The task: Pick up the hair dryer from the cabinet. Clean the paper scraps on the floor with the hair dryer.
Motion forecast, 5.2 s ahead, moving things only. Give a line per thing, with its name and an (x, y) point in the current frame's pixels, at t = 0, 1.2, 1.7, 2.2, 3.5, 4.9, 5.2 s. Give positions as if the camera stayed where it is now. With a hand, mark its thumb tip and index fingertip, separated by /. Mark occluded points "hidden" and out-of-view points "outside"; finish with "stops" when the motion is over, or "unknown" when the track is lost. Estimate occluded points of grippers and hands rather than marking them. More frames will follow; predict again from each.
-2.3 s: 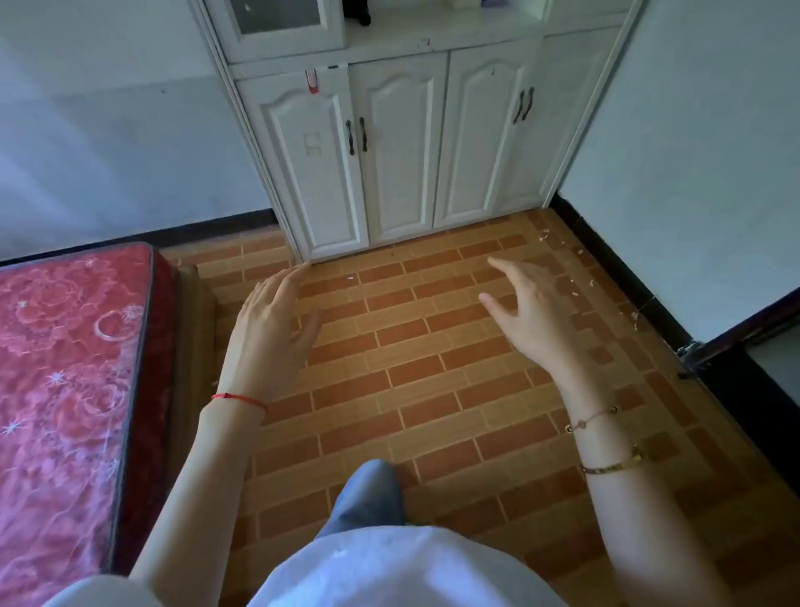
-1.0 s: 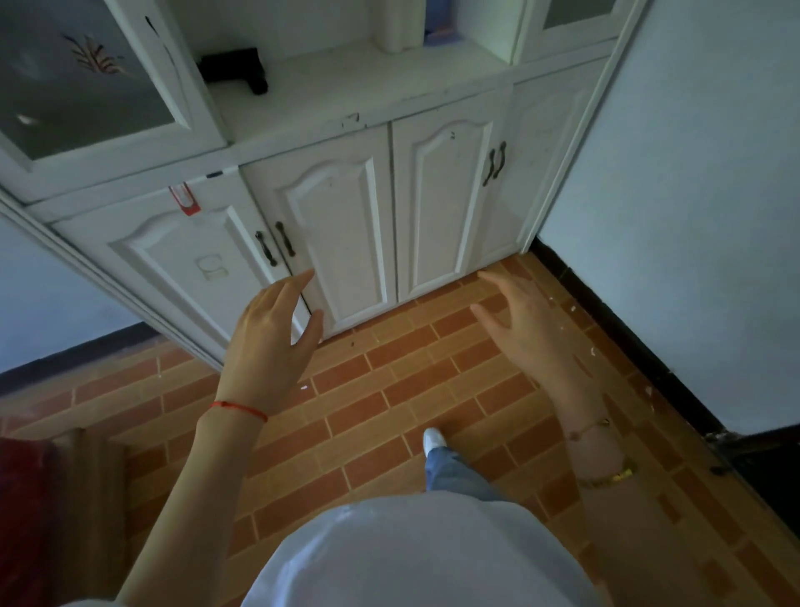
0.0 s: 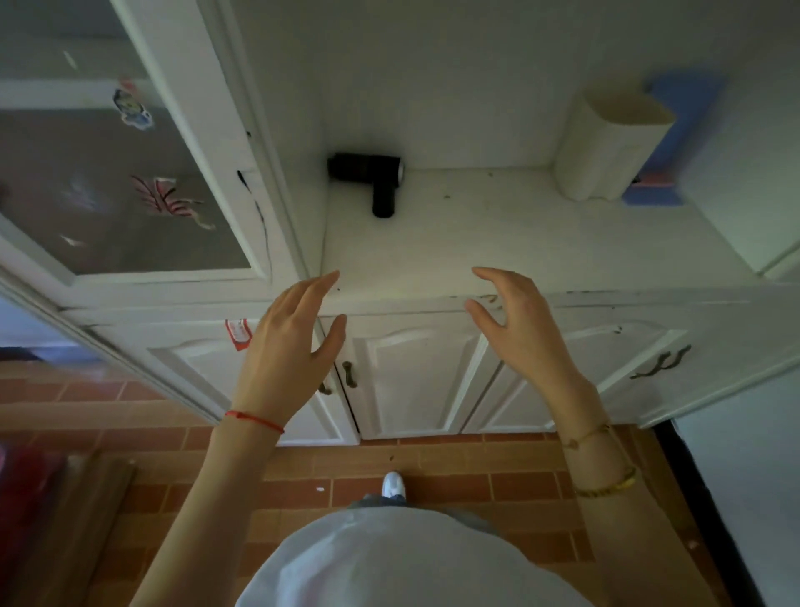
black hair dryer with silver vent: (374, 174) (377, 172) (376, 174) (397, 173) (505, 220) outside outside
left hand: (341, 319)/(334, 277) (354, 183)/(351, 148) (346, 180)/(348, 152) (363, 175)/(363, 146) (459, 195)/(462, 198) outside outside
right hand: (470, 301)/(475, 270) (385, 181)/(401, 183) (374, 187)/(392, 198) (405, 184)/(409, 199) (505, 243)/(496, 241) outside outside

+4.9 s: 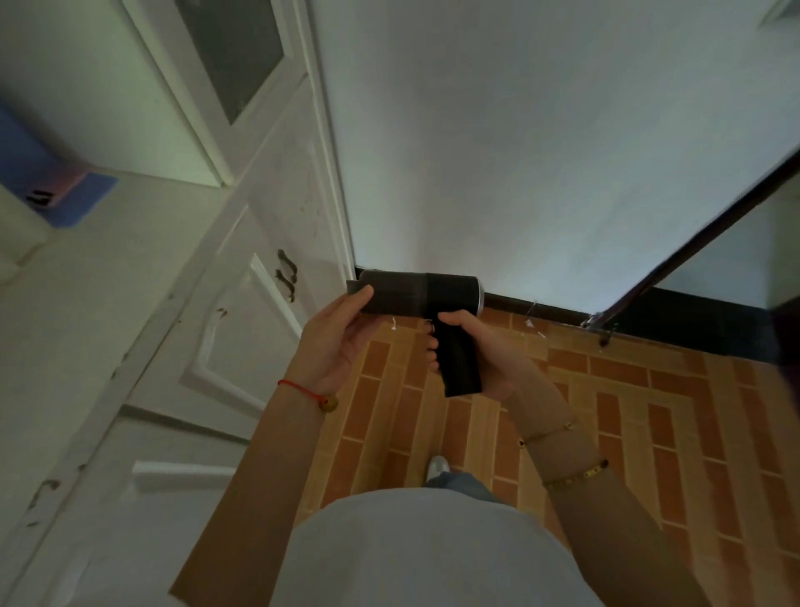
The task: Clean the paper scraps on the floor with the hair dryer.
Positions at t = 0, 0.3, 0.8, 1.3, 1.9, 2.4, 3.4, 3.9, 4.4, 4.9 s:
black hair dryer with silver vent: (432, 302) (470, 255) (457, 182) (453, 156) (457, 153) (435, 196) (399, 297) (394, 302) (399, 309) (399, 313)
left hand: (369, 294)/(383, 289) (415, 246)/(421, 250) (409, 174)/(415, 181) (412, 148)/(416, 154) (418, 149)/(419, 156) (396, 213)/(391, 223) (382, 327)/(373, 318) (386, 334)/(372, 322) stops
right hand: (432, 322)/(425, 333) (469, 270)/(467, 283) (456, 191)/(454, 204) (453, 165)/(447, 178) (457, 164)/(459, 174) (434, 205)/(439, 210) (395, 304)/(399, 305) (390, 309)/(394, 299) (396, 315)/(399, 304) (396, 319)/(400, 306)

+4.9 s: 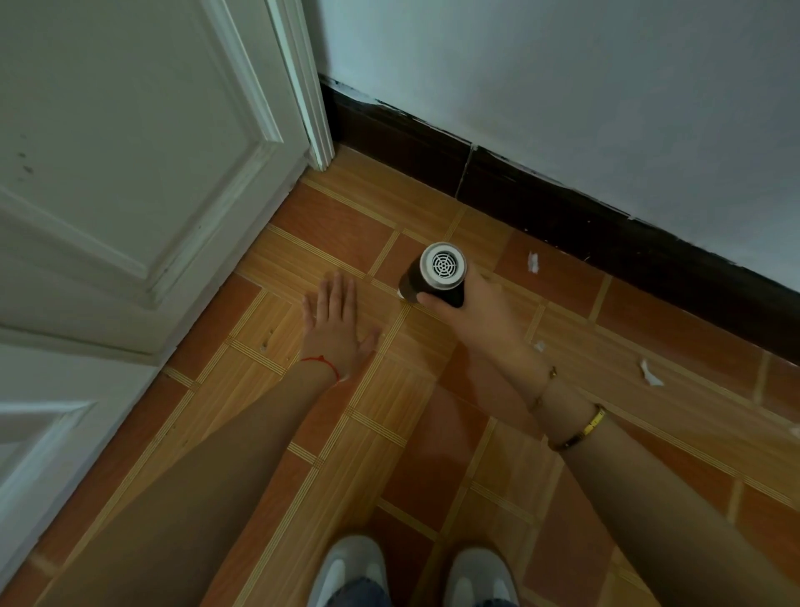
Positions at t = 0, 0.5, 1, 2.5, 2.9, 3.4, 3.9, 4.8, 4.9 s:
black hair dryer with silver vent: (435, 275) (442, 270) (445, 277) (506, 280) (582, 267) (561, 262) (578, 308) (596, 345) (586, 338)
left hand: (382, 325)/(349, 277) (381, 326)/(348, 278) (382, 326)/(349, 277) (427, 330)/(405, 283) (427, 330)/(405, 284) (427, 330)/(406, 284) (434, 334)/(418, 290) (484, 364)/(479, 317) (482, 363)/(478, 317)
right hand: (418, 294)/(443, 253) (422, 287)/(451, 246) (424, 296)/(451, 258) (487, 295)/(524, 254) (553, 274)/(597, 255) (535, 272)/(571, 250) (557, 321)/(591, 292) (572, 354)/(610, 330) (564, 348)/(602, 321)

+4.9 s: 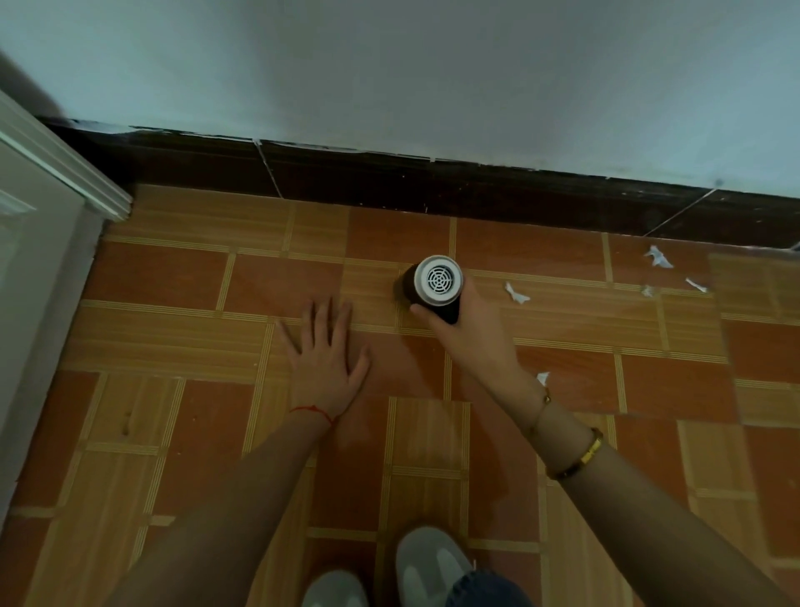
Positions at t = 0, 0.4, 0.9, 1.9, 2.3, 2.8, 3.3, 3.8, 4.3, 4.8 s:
black hair dryer with silver vent: (431, 287) (428, 238) (396, 221) (278, 228) (270, 217) (196, 235) (127, 251) (157, 233) (235, 287) (213, 328)
left hand: (365, 346)/(345, 303) (366, 346)/(344, 303) (363, 345)/(337, 302) (272, 344)/(243, 311) (268, 349)/(235, 316) (217, 369)/(181, 344) (217, 368)/(178, 342) (218, 370)/(179, 345) (216, 370)/(180, 345) (176, 429)/(147, 400)
right hand: (412, 305)/(442, 264) (405, 256)/(438, 221) (376, 242)/(405, 210) (261, 252)/(286, 213) (252, 240)/(280, 202) (182, 263)/(205, 217) (119, 283)/(133, 242) (144, 263)/(164, 219) (220, 316)/(242, 268) (198, 361)/(217, 304)

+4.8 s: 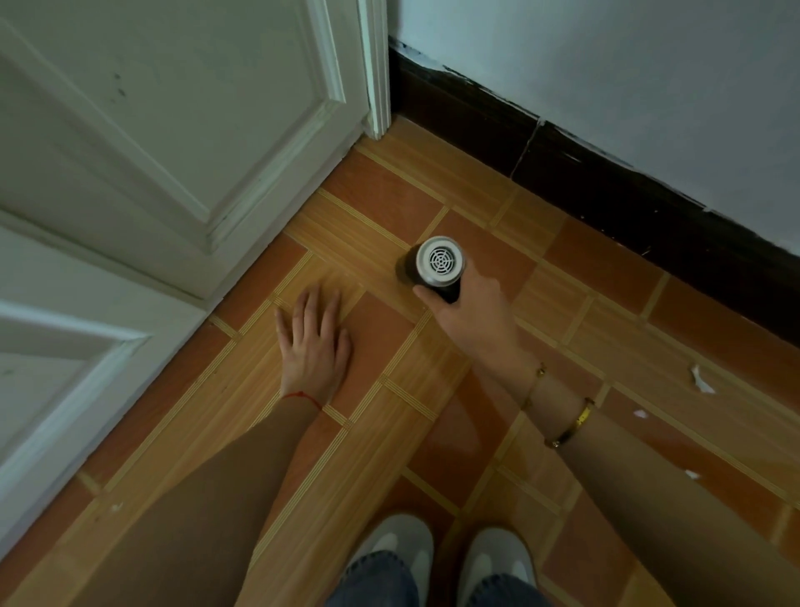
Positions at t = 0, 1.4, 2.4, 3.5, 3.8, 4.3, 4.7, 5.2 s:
black hair dryer with silver vent: (434, 267) (595, 292) (621, 308) (771, 398) (796, 414) outside (758, 413) (759, 426)
left hand: (343, 328)/(332, 294) (488, 326)/(486, 283) (501, 330)/(495, 290) (589, 363)/(597, 326) stops
right hand: (414, 287)/(443, 248) (566, 300)/(611, 281) (596, 318)/(635, 301) (740, 401)/(780, 393) (764, 411)/outside (773, 399)/outside (728, 416)/(773, 403) (731, 433)/(771, 415)

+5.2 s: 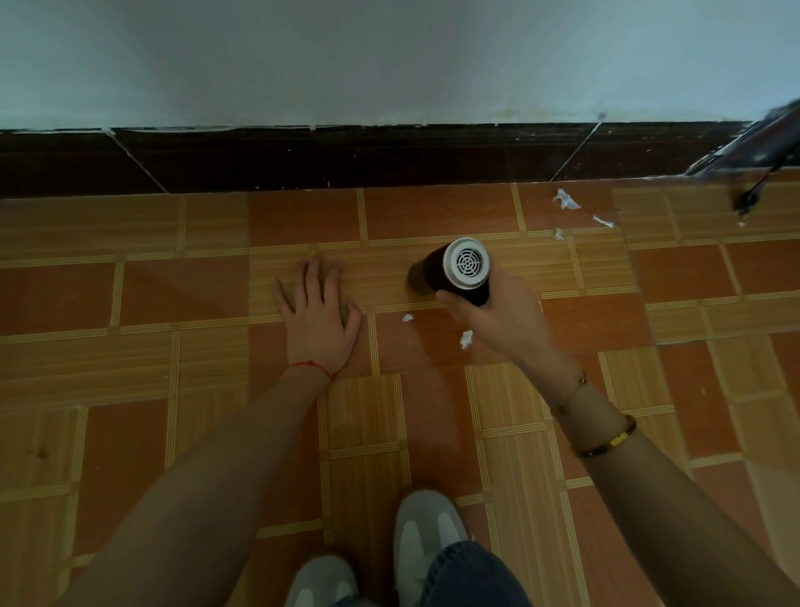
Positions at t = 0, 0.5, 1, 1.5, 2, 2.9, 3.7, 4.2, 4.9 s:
black hair dryer with silver vent: (455, 269) (450, 304) (528, 304) (524, 331) (546, 249) (595, 196) (612, 215) (569, 258) (666, 221)
left hand: (349, 302)/(333, 267) (350, 302)/(332, 267) (399, 329)/(390, 290) (416, 324)/(405, 288) (440, 271)/(432, 233) (447, 262)/(438, 225) (449, 261)/(438, 226) (467, 283)/(461, 246) (509, 281)/(501, 248)
right hand: (438, 291)/(462, 253) (435, 326)/(460, 280) (505, 323)/(533, 289) (507, 350)/(532, 310) (523, 262)/(556, 238) (571, 205)/(608, 191) (589, 227)/(613, 212) (553, 275)/(575, 241) (638, 226)/(674, 223)

